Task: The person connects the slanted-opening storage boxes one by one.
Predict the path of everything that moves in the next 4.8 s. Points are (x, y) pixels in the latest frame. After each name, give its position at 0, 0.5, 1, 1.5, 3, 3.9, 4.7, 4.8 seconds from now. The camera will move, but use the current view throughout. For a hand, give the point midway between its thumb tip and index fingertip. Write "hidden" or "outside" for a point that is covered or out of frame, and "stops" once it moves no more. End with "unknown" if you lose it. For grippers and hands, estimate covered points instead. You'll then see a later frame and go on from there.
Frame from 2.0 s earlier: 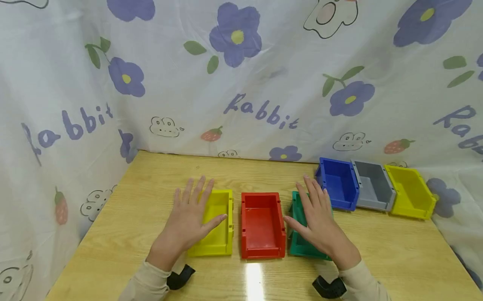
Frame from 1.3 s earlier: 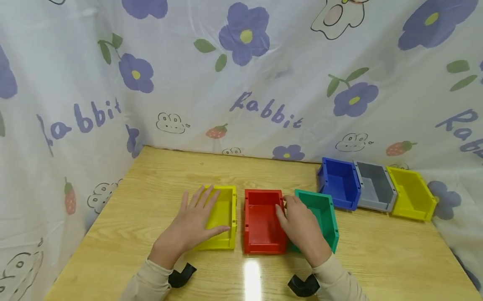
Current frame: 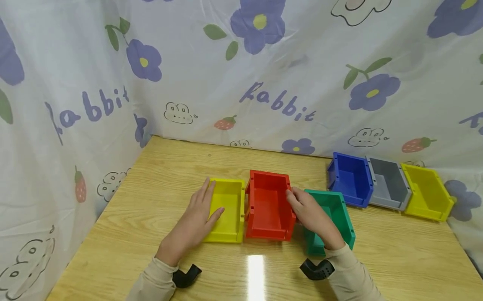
right hand: (279, 197) (279, 197) (280, 198) (283, 198) (285, 199) (288, 201) (283, 202) (279, 201)

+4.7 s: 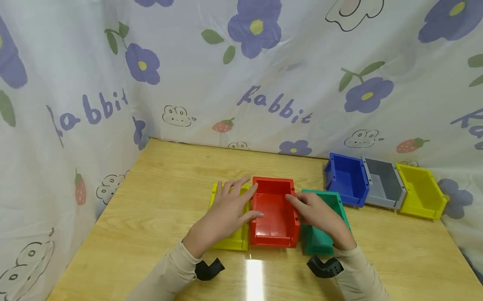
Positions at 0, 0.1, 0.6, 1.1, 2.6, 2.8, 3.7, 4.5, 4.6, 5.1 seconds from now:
yellow storage box: (229, 217) (228, 217) (222, 220) (223, 221) (198, 212) stops
red storage box: (273, 212) (274, 212) (265, 220) (268, 227) (258, 223) stops
green storage box: (325, 222) (325, 222) (325, 222) (325, 222) (325, 222) (325, 222) (307, 206) (301, 209) (301, 210) (301, 218)
left hand: (254, 197) (252, 198) (247, 204) (246, 203) (243, 212) (243, 210) (235, 194) (235, 195) (239, 194) (281, 201)
right hand: (281, 202) (277, 201) (271, 209) (272, 210) (280, 208) unknown

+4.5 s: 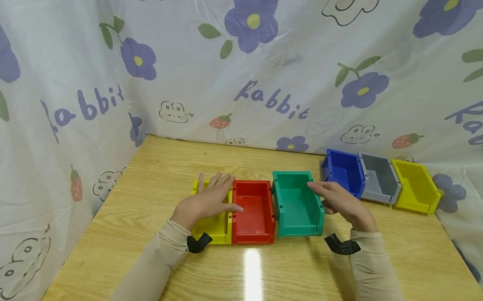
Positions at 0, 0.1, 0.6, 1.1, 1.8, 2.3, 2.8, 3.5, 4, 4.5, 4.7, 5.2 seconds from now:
green storage box: (297, 204) (298, 205) (298, 212) (285, 214) (282, 211) (274, 219) (284, 205) stops
blue storage box: (343, 173) (343, 173) (343, 173) (343, 173) (343, 173) (343, 173) (346, 173) (334, 187) (321, 200) (315, 202) stops
left hand: (233, 191) (236, 190) (279, 196) (267, 195) (256, 198) (249, 203) (252, 202) (245, 198) (240, 198) stops
right hand: (300, 189) (302, 192) (306, 202) (294, 207) (293, 204) (284, 207) (348, 176) unknown

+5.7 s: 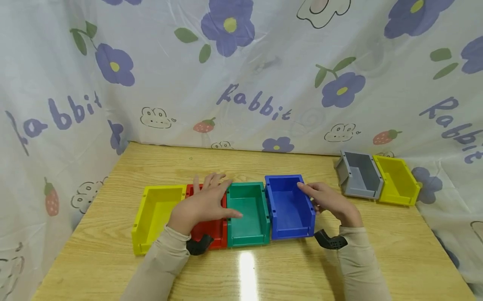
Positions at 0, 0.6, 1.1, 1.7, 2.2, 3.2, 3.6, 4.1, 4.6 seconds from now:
blue storage box: (289, 207) (288, 217) (266, 215) stops
gray storage box: (359, 175) (359, 175) (357, 173) (355, 177) (327, 198) (311, 201) (308, 202) (309, 205) (310, 207)
left hand: (235, 195) (265, 202) (263, 202) (257, 199) (251, 196) (248, 197) (248, 197) (251, 196) (288, 193)
right hand: (293, 191) (292, 205) (358, 174) (364, 182) (333, 188) (320, 187) (310, 188) (315, 190) (315, 192)

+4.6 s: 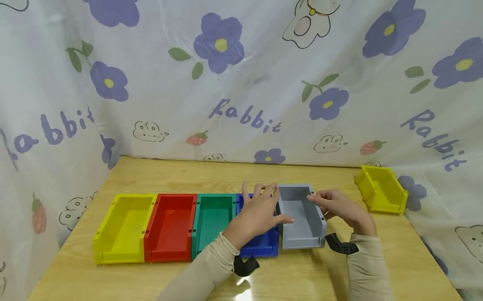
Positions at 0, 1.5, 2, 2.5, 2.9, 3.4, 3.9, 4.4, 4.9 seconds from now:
gray storage box: (301, 216) (292, 223) stops
yellow storage box: (381, 189) (381, 189) (372, 189) (349, 204) (335, 205) (336, 208) (330, 212) (328, 217) hidden
left hand: (280, 202) (269, 214) unknown

